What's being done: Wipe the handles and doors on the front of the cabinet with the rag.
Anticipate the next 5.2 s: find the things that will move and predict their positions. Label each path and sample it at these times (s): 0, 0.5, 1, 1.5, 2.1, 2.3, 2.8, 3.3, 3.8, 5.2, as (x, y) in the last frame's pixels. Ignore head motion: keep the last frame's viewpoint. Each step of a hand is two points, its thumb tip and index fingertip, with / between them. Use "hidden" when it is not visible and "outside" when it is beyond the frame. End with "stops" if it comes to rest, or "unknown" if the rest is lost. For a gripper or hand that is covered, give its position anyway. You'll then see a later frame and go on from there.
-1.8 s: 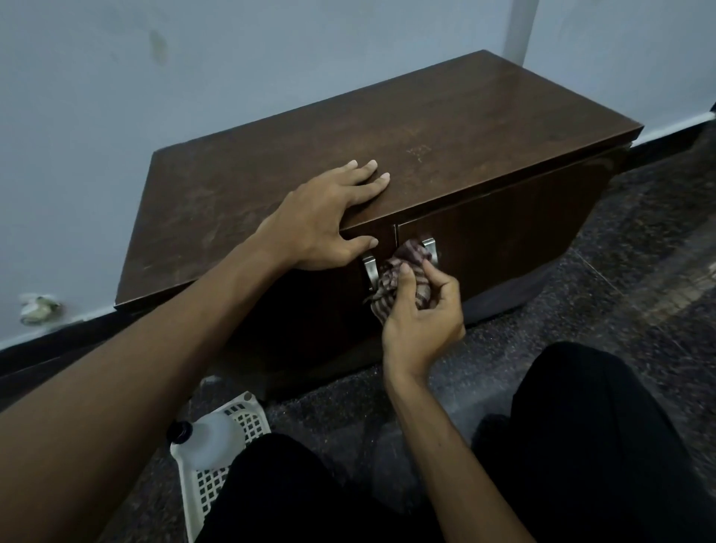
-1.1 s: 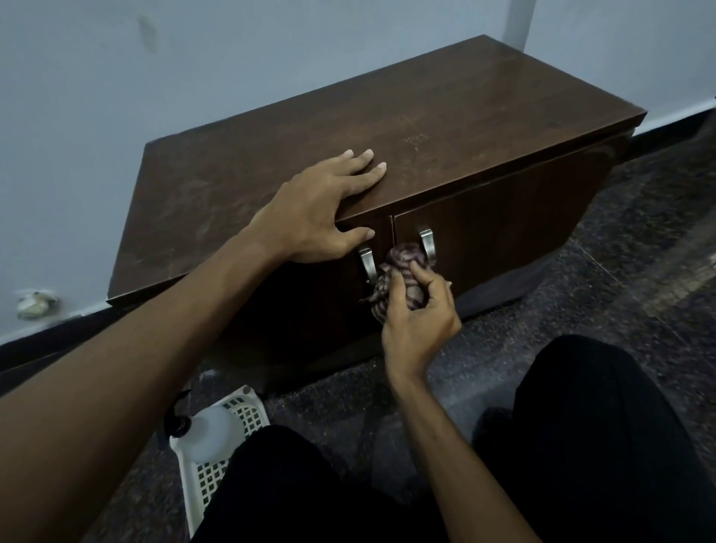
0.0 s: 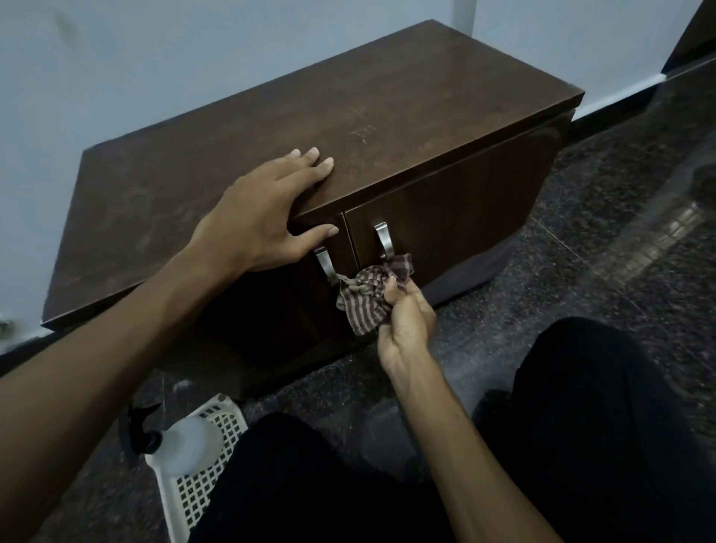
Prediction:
brown checkered rag: (369, 294) (359, 297) (353, 298) (352, 297) (394, 281) (377, 282) (415, 260) (387, 215) (392, 210) (333, 238)
left hand: (334, 230)/(326, 159) (333, 229)/(326, 158) (333, 228)/(326, 159) (332, 229)/(325, 160) (329, 229)/(323, 158) (330, 229)/(323, 159) (331, 230)/(323, 160) (330, 228)/(324, 160) (331, 229)/(324, 158) (315, 226)/(316, 165)
right hand: (379, 287)/(386, 272) (371, 286)/(375, 274) (366, 287)/(372, 276) (365, 285)/(375, 274) (411, 271)/(423, 268) (396, 269)/(409, 266) (431, 242)/(441, 237) (386, 246)/(379, 223) (399, 247)/(379, 223) (321, 272)/(313, 248)

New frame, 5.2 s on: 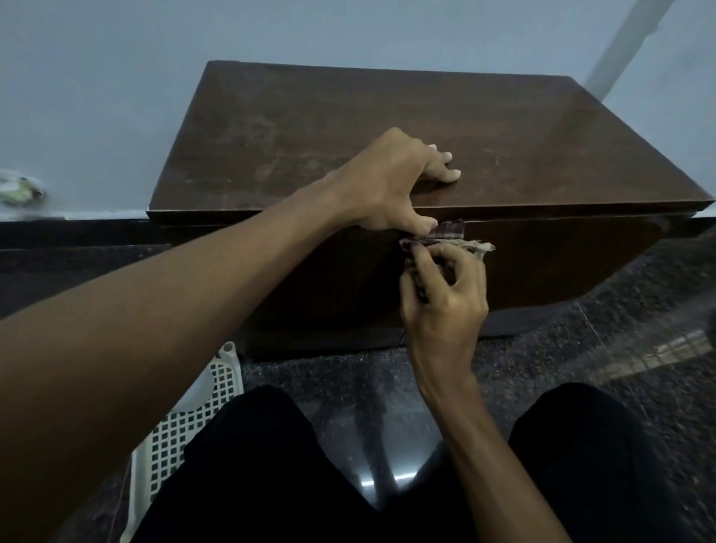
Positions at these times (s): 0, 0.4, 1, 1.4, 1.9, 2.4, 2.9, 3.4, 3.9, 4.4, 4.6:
brown checkered rag: (443, 241) (445, 255) (438, 286) (368, 319) (396, 306) (418, 299) (476, 237) (486, 292) (378, 314) (325, 357) (299, 374)
left hand: (431, 223)/(452, 166) (434, 222)/(453, 164) (434, 223)/(453, 166) (423, 225)/(441, 168) (433, 223)/(454, 167) (431, 225)/(455, 169) (428, 228)/(457, 173) (430, 227)/(456, 172) (432, 228)/(455, 175) (433, 225)/(453, 176) (436, 189)/(438, 139)
right hand: (416, 268)/(419, 243) (423, 284)/(426, 260) (431, 284)/(445, 269) (386, 306)/(398, 300) (422, 296)/(434, 293) (439, 285)/(450, 279) (483, 244)/(499, 228) (487, 296)/(501, 287) (384, 308)/(396, 299) (342, 333)/(333, 331) (308, 371)/(299, 345)

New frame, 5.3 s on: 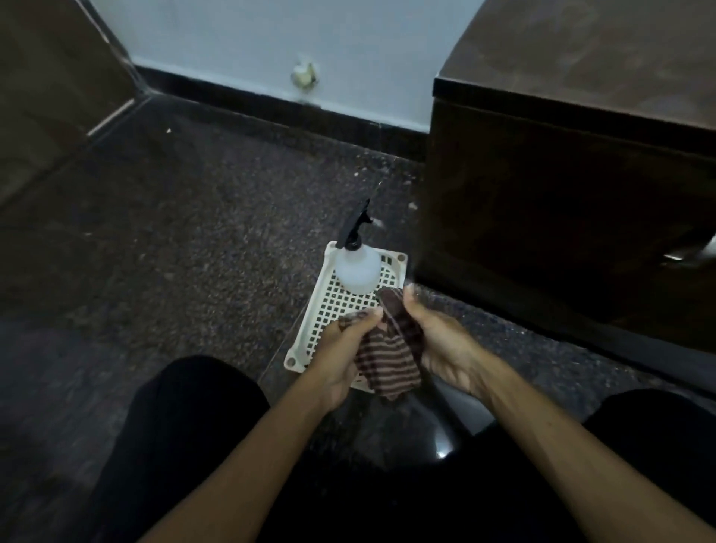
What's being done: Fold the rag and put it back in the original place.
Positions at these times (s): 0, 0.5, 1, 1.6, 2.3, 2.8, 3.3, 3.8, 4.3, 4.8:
brown checkered rag: (387, 345) (374, 313) (343, 300) (336, 300) (303, 300) (290, 214) (296, 248) (325, 359) (331, 344) (332, 325)
left hand: (383, 311)/(388, 319) (342, 305)/(354, 302) (324, 302)/(310, 289) (297, 283)/(289, 285) (314, 265)/(303, 229) (263, 169)/(261, 82) (293, 263)/(278, 229) (317, 338)/(301, 344) (327, 387)/(314, 366) (316, 328)/(313, 319)
right hand: (400, 295)/(377, 316) (407, 289)/(403, 278) (408, 291)/(405, 279) (383, 305)/(379, 288) (340, 301)/(362, 272) (302, 161)/(287, 123) (330, 225)/(328, 200) (348, 324)/(355, 331) (348, 415)/(347, 374) (333, 313)/(325, 303)

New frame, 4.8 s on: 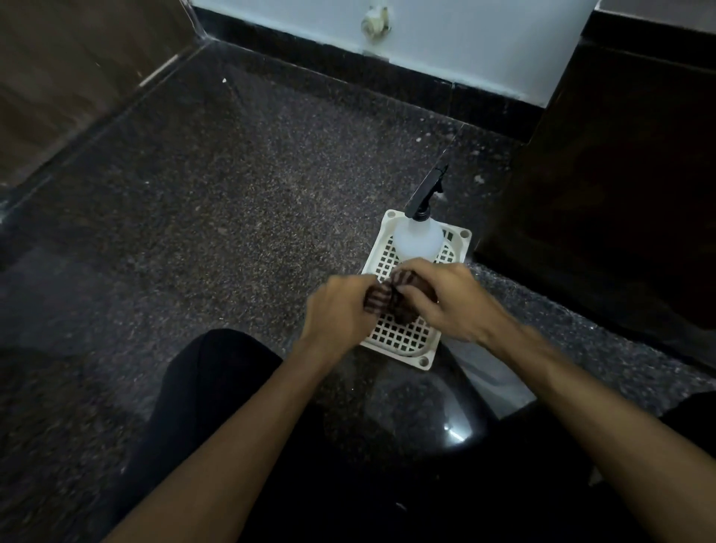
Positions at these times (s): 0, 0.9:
right hand: (402, 286)/(393, 274) (406, 299)/(413, 295)

